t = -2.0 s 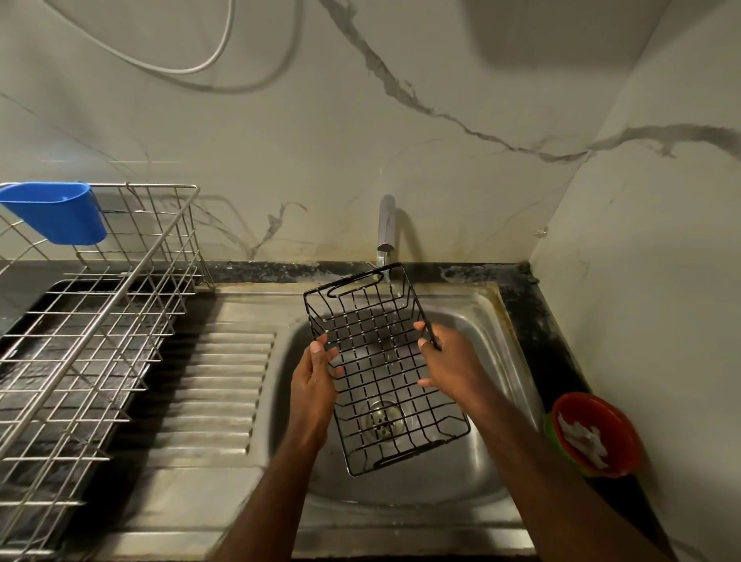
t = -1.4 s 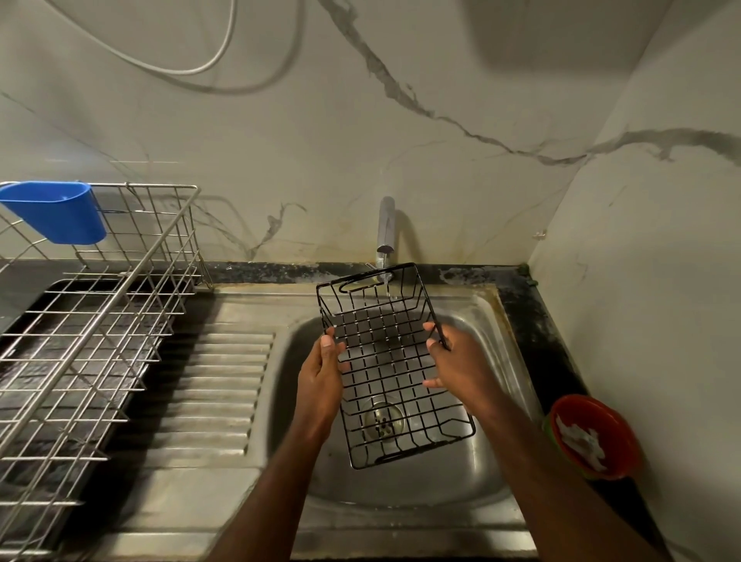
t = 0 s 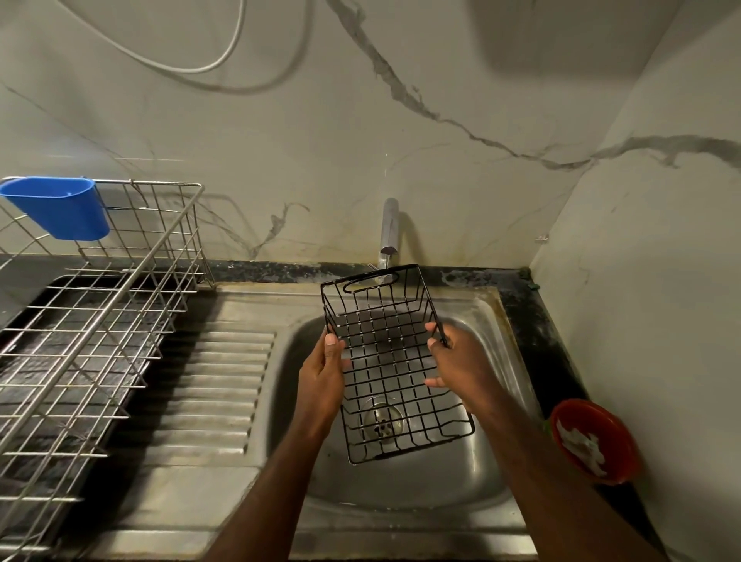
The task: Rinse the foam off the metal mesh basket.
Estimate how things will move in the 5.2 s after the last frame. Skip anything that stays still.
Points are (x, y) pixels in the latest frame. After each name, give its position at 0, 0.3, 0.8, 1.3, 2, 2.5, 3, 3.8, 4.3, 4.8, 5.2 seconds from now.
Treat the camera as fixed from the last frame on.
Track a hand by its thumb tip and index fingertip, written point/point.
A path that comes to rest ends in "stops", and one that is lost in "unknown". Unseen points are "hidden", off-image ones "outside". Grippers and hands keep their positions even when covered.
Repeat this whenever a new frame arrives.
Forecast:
black wire mesh basket: (393, 363) (396, 361) (403, 360) (411, 359) (417, 359) (428, 364) (413, 364) (400, 366) (397, 369) (395, 367) (389, 367)
left hand: (333, 333)/(345, 325) (338, 332)/(357, 331) (343, 326)/(362, 327) (349, 323)/(369, 325) (354, 322)/(375, 321) (363, 326)/(387, 329) (348, 329)/(369, 328) (328, 330)/(351, 331) (325, 332)/(348, 333) (321, 329)/(343, 330) (313, 330)/(334, 329)
right hand: (431, 341)/(427, 321) (436, 342)/(433, 324) (442, 342)/(441, 323) (451, 343)/(446, 327) (455, 347)/(452, 331) (464, 352)/(461, 336) (453, 346)/(449, 328) (440, 346)/(437, 326) (437, 347)/(432, 327) (433, 346)/(429, 326) (427, 343)/(421, 322)

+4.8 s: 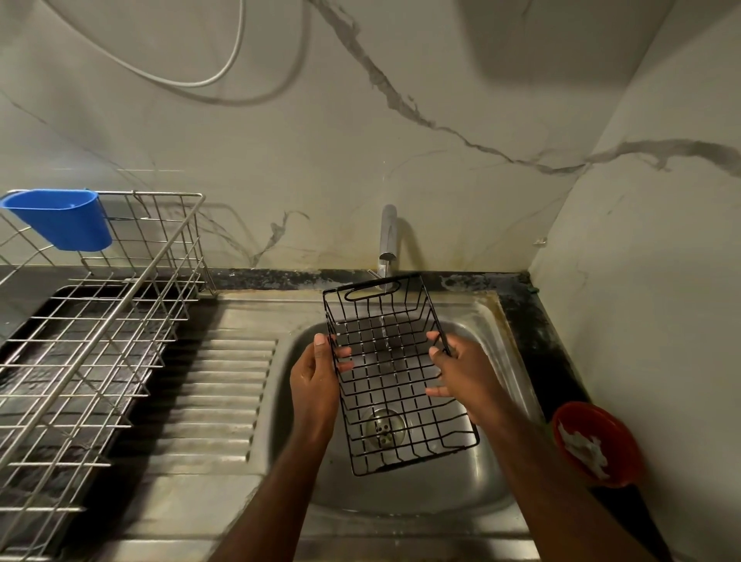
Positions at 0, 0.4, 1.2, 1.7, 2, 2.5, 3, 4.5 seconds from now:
black wire mesh basket: (395, 372) (389, 372) (393, 374) (406, 368) (418, 367) (421, 368) (425, 366) (403, 376)
left hand: (321, 336)/(343, 336) (313, 336)/(334, 335) (313, 336)/(338, 339) (351, 341)/(358, 335) (365, 347)/(368, 332) (373, 354)/(369, 342) (384, 355)/(366, 342) (365, 355)/(363, 349)
right hand: (433, 351)/(428, 331) (427, 347)/(421, 327) (431, 350)/(428, 327) (446, 350)/(445, 330) (457, 352)/(456, 332) (462, 355)/(459, 337) (465, 356)/(463, 339) (445, 298)/(451, 293)

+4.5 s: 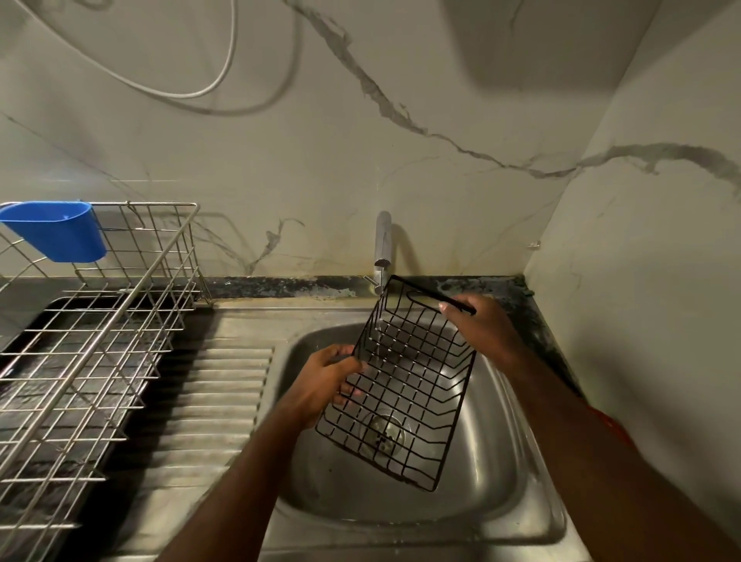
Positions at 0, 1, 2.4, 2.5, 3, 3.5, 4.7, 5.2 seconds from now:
black wire mesh basket: (401, 382) (371, 381) (357, 379) (359, 379) (363, 373) (362, 367) (369, 358) (367, 358)
left hand: (362, 361)/(360, 355) (272, 396)/(295, 391) (268, 396)/(292, 392) (271, 395)/(296, 389) (272, 387)/(297, 380) (272, 380)/(296, 374) (278, 366)/(303, 361) (277, 363)/(302, 360)
right hand: (440, 303)/(447, 298) (444, 314)/(441, 324) (434, 315)/(429, 315) (437, 318)/(431, 319) (442, 317)/(436, 317) (440, 311)/(437, 311) (451, 309)/(445, 310) (450, 309)/(445, 309)

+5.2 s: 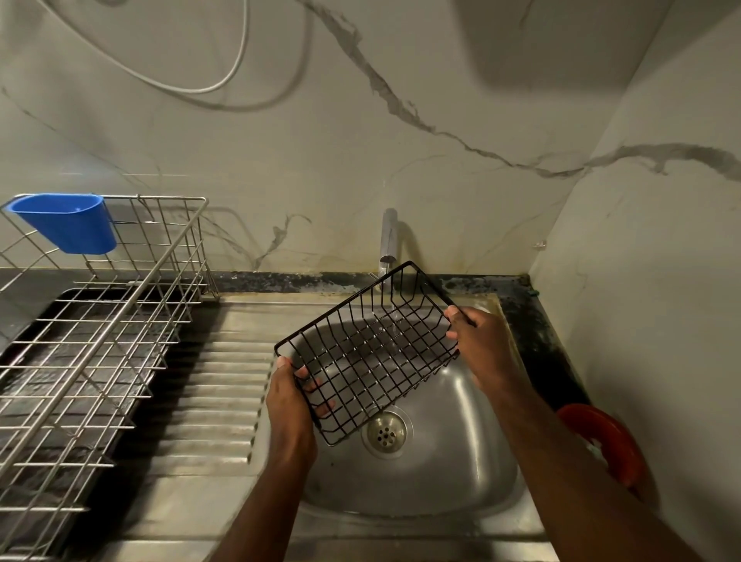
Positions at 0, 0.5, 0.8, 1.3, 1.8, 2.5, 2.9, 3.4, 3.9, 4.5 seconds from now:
black wire mesh basket: (372, 353) (378, 347) (379, 347) (383, 343) (389, 339) (392, 335) (394, 333) (388, 335) (398, 331) (405, 328)
left hand: (282, 356)/(307, 354) (287, 349)/(311, 343) (289, 348)/(313, 340) (291, 341)/(314, 339) (315, 341)/(318, 336) (317, 336)/(323, 331) (318, 335)/(323, 331) (313, 336)/(318, 332) (322, 327)/(323, 325) (327, 323)/(336, 321)
right hand: (455, 306)/(450, 307) (459, 307)/(453, 307) (461, 307)/(456, 307) (464, 308)/(460, 307) (471, 309)/(464, 310) (475, 309)/(468, 308) (476, 308)/(469, 308) (470, 306)/(463, 307) (482, 309)/(478, 308) (484, 312)/(481, 314)

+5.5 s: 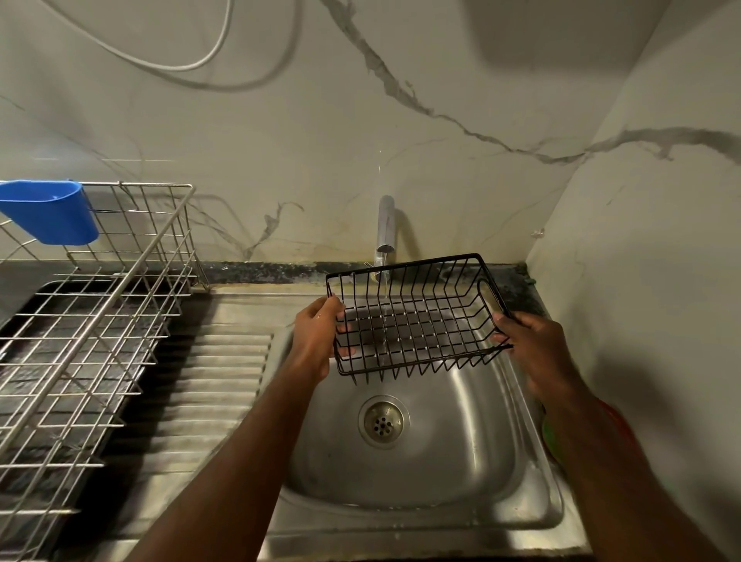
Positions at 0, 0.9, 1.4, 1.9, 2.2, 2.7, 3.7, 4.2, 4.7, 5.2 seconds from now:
black wire mesh basket: (417, 317) (419, 323) (425, 321) (417, 323) (414, 325) (400, 324) (433, 330) (436, 330) (439, 333) (438, 336)
left hand: (336, 299)/(347, 309) (347, 304)/(351, 305) (349, 299)/(350, 299) (345, 306)/(353, 314) (339, 305)/(349, 314) (323, 306)/(332, 311) (352, 296)/(359, 308) (357, 292)/(364, 300) stops
right hand: (493, 317)/(493, 320) (442, 278)/(436, 281) (370, 263)/(373, 259) (403, 280)/(398, 274) (400, 280)/(396, 276) (387, 279)/(381, 271) (417, 276)/(415, 273) (423, 277)/(423, 272) (427, 281)/(426, 277) (428, 282)/(427, 279)

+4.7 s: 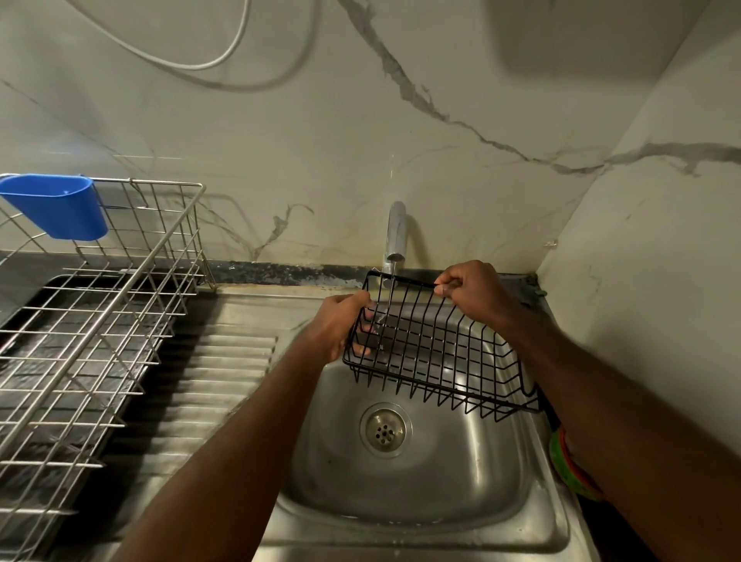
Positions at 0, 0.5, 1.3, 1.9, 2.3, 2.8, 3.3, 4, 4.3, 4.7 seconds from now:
black wire mesh basket: (447, 344) (446, 347) (453, 352) (452, 356) (457, 361) (448, 364) (438, 372) (431, 373) (433, 366) (439, 354)
left hand: (367, 300)/(374, 309) (367, 302)/(373, 310) (378, 293)/(384, 301) (378, 295)/(383, 303) (389, 292)/(392, 302) (377, 287)/(385, 299) (382, 362)/(394, 369) (377, 355)/(381, 362) (374, 343)/(380, 345) (375, 325)/(396, 343)
right hand: (437, 291)/(436, 287) (437, 292)/(436, 288) (451, 293)/(450, 291) (453, 297)/(451, 296) (464, 296)/(461, 292) (459, 296)/(455, 291) (459, 312)/(459, 321) (461, 320)/(461, 316) (469, 320)/(464, 323) (480, 316)/(475, 321)

